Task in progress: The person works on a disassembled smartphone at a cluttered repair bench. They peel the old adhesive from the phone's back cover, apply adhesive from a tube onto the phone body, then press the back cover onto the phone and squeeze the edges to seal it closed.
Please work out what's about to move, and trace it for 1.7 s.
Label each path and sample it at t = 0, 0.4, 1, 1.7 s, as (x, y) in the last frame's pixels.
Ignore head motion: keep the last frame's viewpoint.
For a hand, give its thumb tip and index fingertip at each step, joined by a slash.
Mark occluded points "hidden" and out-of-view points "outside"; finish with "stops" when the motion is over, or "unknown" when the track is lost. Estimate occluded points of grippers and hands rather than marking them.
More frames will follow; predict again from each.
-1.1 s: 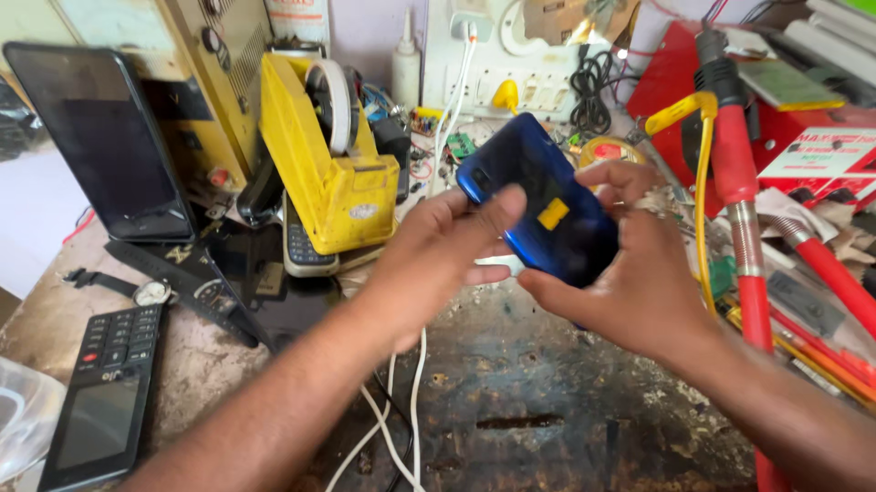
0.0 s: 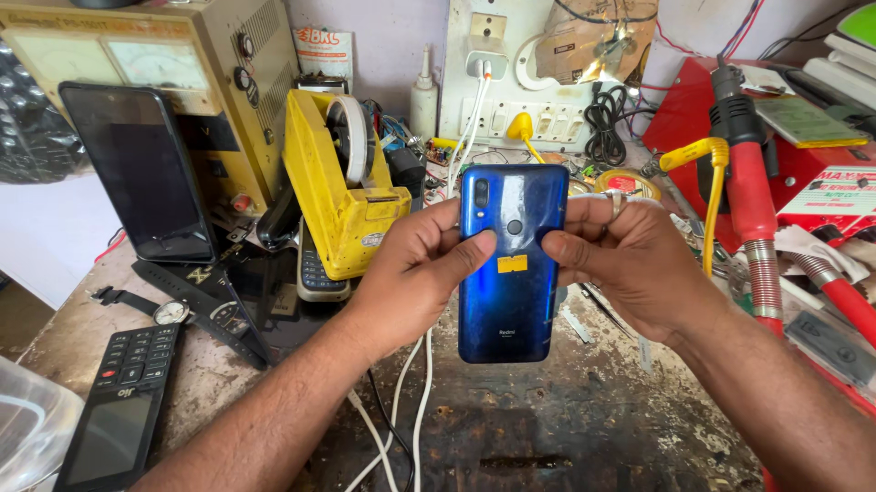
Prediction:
blue Redmi smartphone: (511, 262) (512, 264) (514, 267) (538, 278)
left hand: (492, 242)/(509, 227) (493, 244)/(505, 237) (510, 265)/(518, 237) (544, 297)/(530, 279)
right hand: (555, 242)/(537, 222) (558, 237)/(539, 223) (585, 224)/(564, 190) (579, 237)/(558, 228)

